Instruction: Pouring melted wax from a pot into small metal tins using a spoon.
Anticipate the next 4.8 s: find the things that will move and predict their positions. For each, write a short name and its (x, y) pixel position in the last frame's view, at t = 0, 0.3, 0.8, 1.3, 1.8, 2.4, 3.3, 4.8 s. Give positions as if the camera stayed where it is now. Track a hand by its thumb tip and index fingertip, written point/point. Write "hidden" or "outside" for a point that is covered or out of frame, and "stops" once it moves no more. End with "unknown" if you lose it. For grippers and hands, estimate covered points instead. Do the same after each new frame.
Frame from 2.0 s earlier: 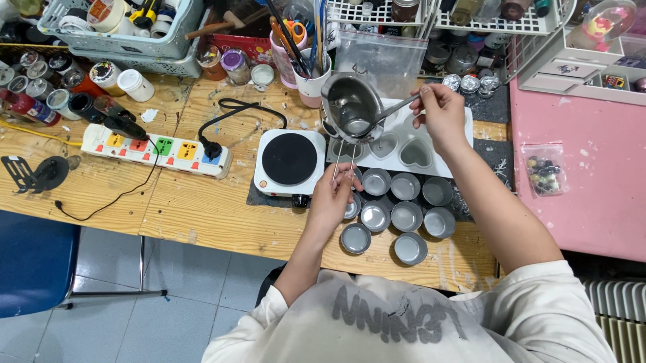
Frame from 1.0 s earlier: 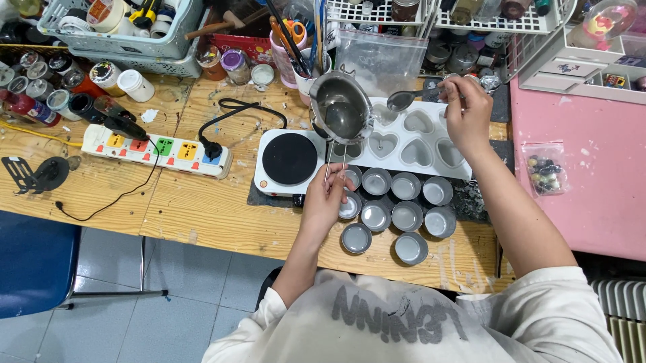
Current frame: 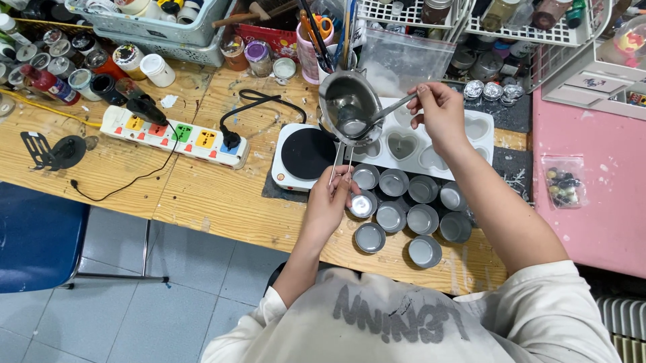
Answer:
steel melting pot with wire handle: (350, 108) (345, 108) (333, 109) (336, 107) (346, 106) (341, 107) (335, 109) (320, 117)
metal spoon: (382, 113) (388, 105) (411, 97) (412, 90) (377, 110) (389, 103) (408, 90) (410, 116)
left hand: (351, 176)/(354, 170) (347, 176)/(350, 168) (338, 174)/(342, 168) (339, 175)/(343, 168) (347, 176)/(350, 168) (344, 174)/(347, 168) (338, 176)/(342, 169) (325, 186)/(328, 180)
right hand: (420, 86)/(410, 94) (433, 77)/(422, 85) (453, 73)/(443, 79) (447, 81)/(440, 83) (409, 92)/(402, 95) (434, 75)/(423, 83) (436, 84)/(429, 86) (460, 91)/(449, 98)

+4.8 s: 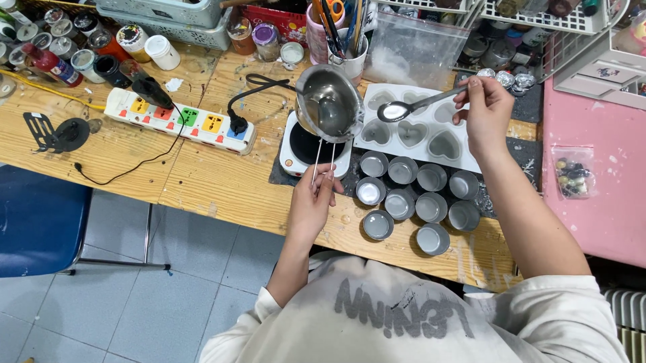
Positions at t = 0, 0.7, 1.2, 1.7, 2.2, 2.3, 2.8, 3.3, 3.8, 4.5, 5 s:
steel melting pot with wire handle: (329, 103) (338, 103) (381, 104) (395, 109) (381, 109) (379, 109) (379, 110) (423, 113) (436, 118) (411, 113) (423, 115)
metal spoon: (420, 104) (418, 111) (412, 106) (425, 120) (460, 115) (459, 117) (462, 118) (453, 124) (462, 134) (498, 133) (504, 117)
left hand: (333, 174)/(336, 168) (339, 174)/(342, 167) (370, 178)/(374, 173) (380, 181)/(384, 176) (372, 178)/(375, 174) (370, 179)/(373, 174) (369, 180)/(373, 175) (399, 185)/(404, 181) (408, 189)/(414, 183) (394, 182)/(397, 177) (402, 184)/(406, 179)
right hand: (473, 78)/(461, 86) (455, 100)/(447, 103) (457, 106)/(449, 105) (480, 98)/(466, 103) (520, 97)/(506, 102) (515, 101)/(502, 106) (503, 115)/(494, 117) (495, 126)/(485, 125) (524, 121)/(508, 124) (545, 133)/(536, 133) (573, 125)/(559, 123)

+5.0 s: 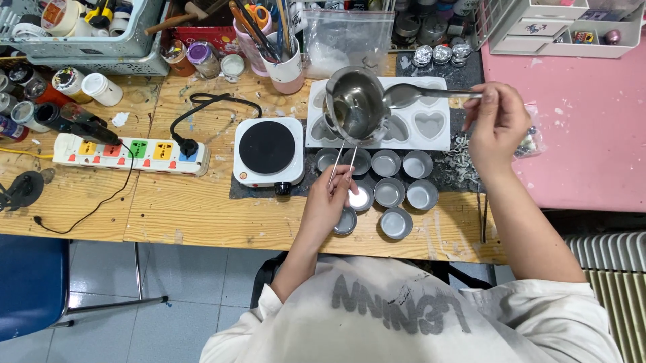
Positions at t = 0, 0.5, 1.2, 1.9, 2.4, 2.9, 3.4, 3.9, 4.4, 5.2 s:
steel melting pot with wire handle: (356, 105) (383, 105) (394, 108) (393, 106) (393, 107) (391, 105) (391, 107) (376, 105) (379, 104) (395, 95)
metal spoon: (430, 93) (410, 117) (427, 113) (419, 115) (414, 120) (415, 116) (411, 127) (459, 110) (472, 110) (423, 106)
left hand: (350, 176)/(355, 170) (366, 179)/(372, 174) (373, 180)/(379, 175) (371, 183)/(377, 176) (372, 182)/(377, 176) (369, 183)/(375, 176) (370, 183)/(374, 176) (363, 177)/(368, 171) (364, 175)/(368, 170) (372, 173)/(377, 167)
right hand: (491, 89)/(480, 90) (453, 103)/(445, 105) (486, 93)/(472, 98) (465, 112)/(458, 113) (470, 105)/(457, 109) (457, 120)/(449, 121) (466, 110)/(452, 114) (520, 97)/(507, 101) (508, 112)/(500, 116) (462, 113)/(458, 113)

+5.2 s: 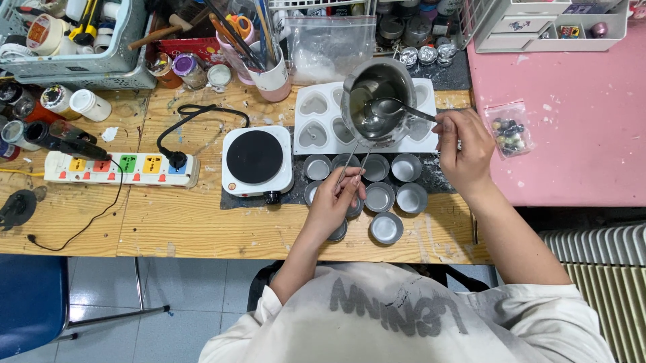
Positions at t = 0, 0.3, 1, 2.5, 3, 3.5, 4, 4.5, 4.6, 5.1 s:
steel melting pot with wire handle: (378, 101) (381, 102) (351, 106) (239, 146) stops
metal spoon: (407, 110) (404, 121) (449, 86) (268, 163) (264, 159) stops
left hand: (359, 179)/(364, 173) (361, 180)/(367, 173) (343, 177)/(348, 172) (235, 209)/(252, 204) (211, 227)/(249, 215) (259, 229)/(265, 205) (267, 225)/(264, 202) (274, 223)/(263, 200) (276, 223)/(265, 199) (276, 234)/(266, 212)
right hand: (444, 117)/(440, 117) (453, 113)/(443, 115) (491, 78)/(482, 79) (284, 187)/(273, 165) (278, 231)/(272, 207) (272, 239)/(269, 205) (270, 232)/(267, 207) (274, 230)/(270, 206) (274, 231)/(271, 205) (285, 252)/(273, 231)

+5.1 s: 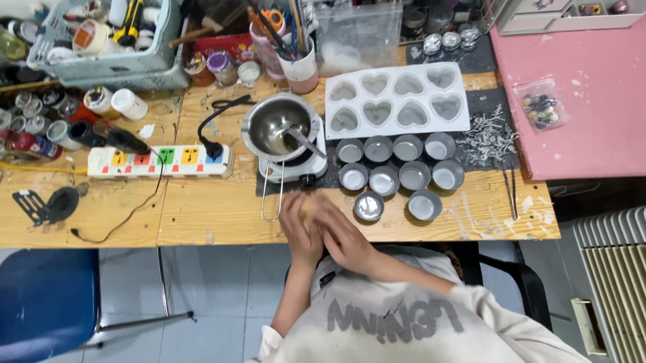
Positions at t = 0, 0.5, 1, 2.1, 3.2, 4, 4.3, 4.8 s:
short candle wick: hidden hidden hidden (450, 178) (362, 161) hidden hidden (345, 154)
left hand: (316, 215)/(304, 196) (457, 181)/(459, 165) (472, 145)/(477, 142) (447, 186)/(451, 174) (345, 201)/(347, 192) (340, 200)/(345, 199) (342, 200)/(346, 198) (374, 189)/(374, 184)
right hand: (324, 233)/(314, 211) (524, 141)/(529, 129) (503, 142)/(506, 135) (459, 182)/(461, 178) (368, 164)/(370, 157) (350, 156)/(354, 153) (355, 158)/(354, 155) (439, 135)/(446, 123)

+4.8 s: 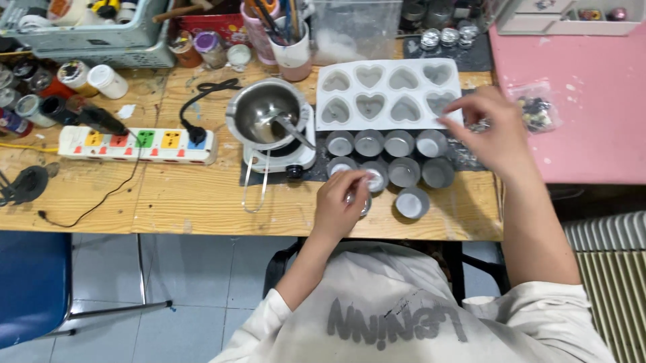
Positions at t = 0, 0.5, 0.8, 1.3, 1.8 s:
left hand: (367, 181)/(368, 176) (470, 130)/(478, 123) (467, 120)/(465, 123) (471, 116)/(474, 117) (485, 126)/(482, 122)
right hand: (437, 129)/(444, 117) (489, 141)/(492, 126) (487, 140)/(494, 130) (496, 134)/(500, 129) (502, 126)/(504, 124)

